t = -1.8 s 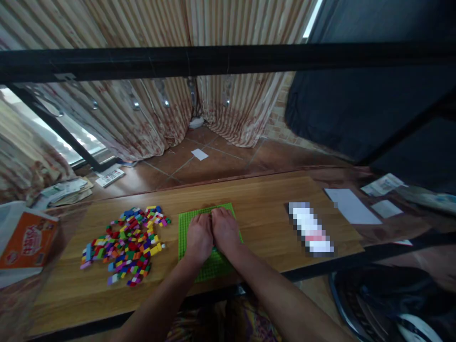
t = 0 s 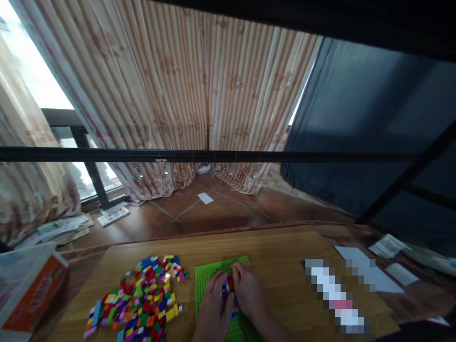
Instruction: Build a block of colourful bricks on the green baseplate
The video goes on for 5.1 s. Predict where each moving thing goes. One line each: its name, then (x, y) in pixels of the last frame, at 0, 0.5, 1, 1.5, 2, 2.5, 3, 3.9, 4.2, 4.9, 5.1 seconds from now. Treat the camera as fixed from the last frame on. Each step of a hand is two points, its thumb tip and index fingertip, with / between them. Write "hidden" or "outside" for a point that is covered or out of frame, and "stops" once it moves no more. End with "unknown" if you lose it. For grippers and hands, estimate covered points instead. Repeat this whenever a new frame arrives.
left hand: (228, 295)/(228, 275) (230, 294)/(230, 276) (230, 293)/(231, 277) (221, 300)/(226, 282) (215, 294)/(220, 278) (217, 292)/(221, 277) (218, 291)/(222, 276) (209, 284)/(209, 281) (217, 295)/(214, 291) (214, 289)/(214, 283) (214, 289)/(216, 285)
right hand: (236, 267)/(229, 274) (237, 267)/(231, 270) (236, 265)/(231, 268) (230, 272)/(223, 276) (225, 285)/(219, 284) (223, 286)/(217, 282) (224, 289)/(218, 282) (237, 284)/(236, 282) (233, 290)/(233, 285) stops

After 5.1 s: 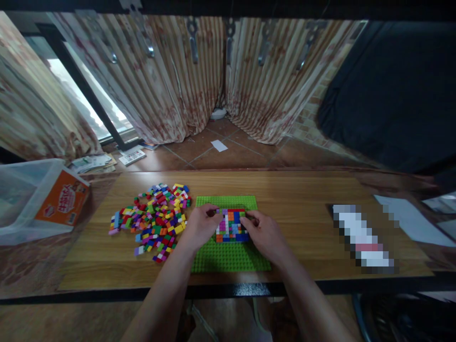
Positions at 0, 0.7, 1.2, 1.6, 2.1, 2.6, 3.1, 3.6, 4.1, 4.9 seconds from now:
green baseplate with brick block: (229, 232) (229, 232) (229, 232) (229, 232) (229, 232) (229, 232) (229, 232) (229, 229) (230, 226) (261, 222)
left hand: (222, 216)/(224, 213) (222, 215)/(224, 215) (223, 216)/(224, 212) (222, 216)/(224, 212) (219, 216)/(224, 213) (225, 245)/(222, 211) (221, 245)/(221, 208) (220, 246)/(222, 208) (226, 242)/(223, 208) (240, 232)/(231, 189)
right hand: (242, 218)/(242, 216) (242, 217)/(242, 216) (242, 216)/(242, 215) (242, 216)/(242, 215) (242, 217)/(242, 216) (242, 219)/(243, 215) (246, 245)/(245, 207) (246, 246)/(241, 206) (253, 221)/(258, 195) (299, 216)/(258, 201)

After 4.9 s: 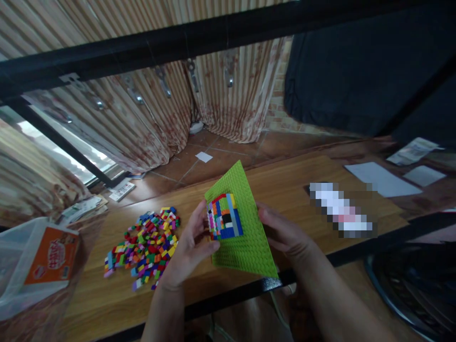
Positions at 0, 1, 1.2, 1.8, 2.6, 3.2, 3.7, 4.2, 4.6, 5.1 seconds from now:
green baseplate with brick block: (238, 224) (235, 220) (234, 214) (227, 219) (226, 224) (228, 225) (224, 227) stops
left hand: (221, 240)/(208, 202) (225, 229)/(213, 206) (221, 225)/(210, 208) (223, 231)/(220, 216) (222, 230)/(220, 218) (223, 230)/(217, 216) (209, 231)/(210, 220) (142, 237)/(142, 231) (143, 240)/(147, 234) (163, 223)/(166, 216)
right hand: (258, 212)/(230, 206) (248, 204)/(231, 204) (246, 203)/(237, 201) (248, 212)/(251, 207) (246, 212)/(239, 209) (245, 214)/(244, 210) (239, 217)/(241, 212) (239, 218)/(241, 216) stops

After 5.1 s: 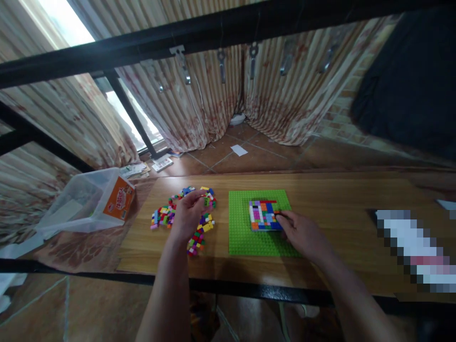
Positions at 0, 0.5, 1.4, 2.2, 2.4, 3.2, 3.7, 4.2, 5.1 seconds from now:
small lime green brick: (203, 196) (241, 208) (248, 213) (251, 215) (251, 215) (251, 215) (254, 210) (253, 200) (253, 201)
left hand: (208, 198)/(209, 193) (243, 214)/(244, 206) (248, 222)/(253, 212) (255, 224)/(256, 216) (255, 224)/(257, 216) (253, 221)/(256, 214) (256, 215)/(255, 213) (252, 204)/(256, 200) (251, 205)/(254, 201)

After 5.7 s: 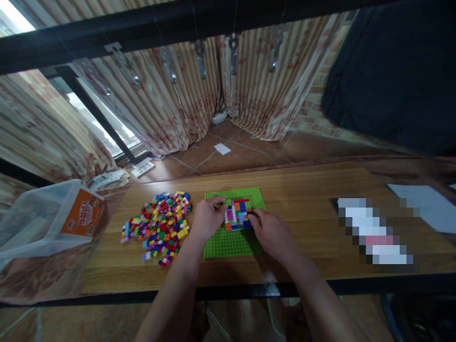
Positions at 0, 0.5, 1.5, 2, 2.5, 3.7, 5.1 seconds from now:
left hand: (225, 206)/(228, 202) (230, 199)/(232, 207) (226, 198)/(231, 200) (226, 202)/(232, 201) (204, 211)/(211, 213) (171, 206)/(176, 201) (231, 216)/(232, 214)
right hand: (251, 215)/(250, 215) (251, 215)/(250, 214) (251, 216)/(251, 215) (251, 216)/(252, 215) (250, 215)/(253, 215) (248, 214)/(249, 214) (230, 221)/(224, 214)

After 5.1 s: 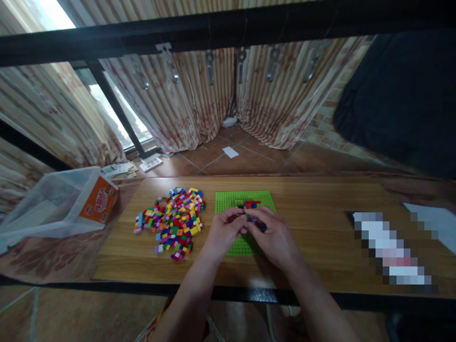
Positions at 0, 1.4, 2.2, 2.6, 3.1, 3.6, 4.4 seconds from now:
small dark green brick: (247, 218) (232, 219) (203, 232) (203, 231) hidden hidden hidden
small blue brick: hidden hidden hidden hidden (214, 211) (222, 219) (228, 219)
small blue brick: hidden hidden hidden hidden (217, 212) (236, 211) (248, 202)
left hand: (250, 217)/(249, 216) (223, 211)/(228, 211) (172, 199)/(175, 189) (172, 199)/(175, 196) (216, 218)/(216, 217) (228, 224)/(225, 222) (233, 224)/(234, 219)
right hand: (248, 221)/(242, 214) (233, 223)/(228, 219) (207, 237)/(201, 233) (210, 237)/(204, 237) (217, 216)/(215, 216) (236, 212)/(234, 216) (253, 202)/(248, 202)

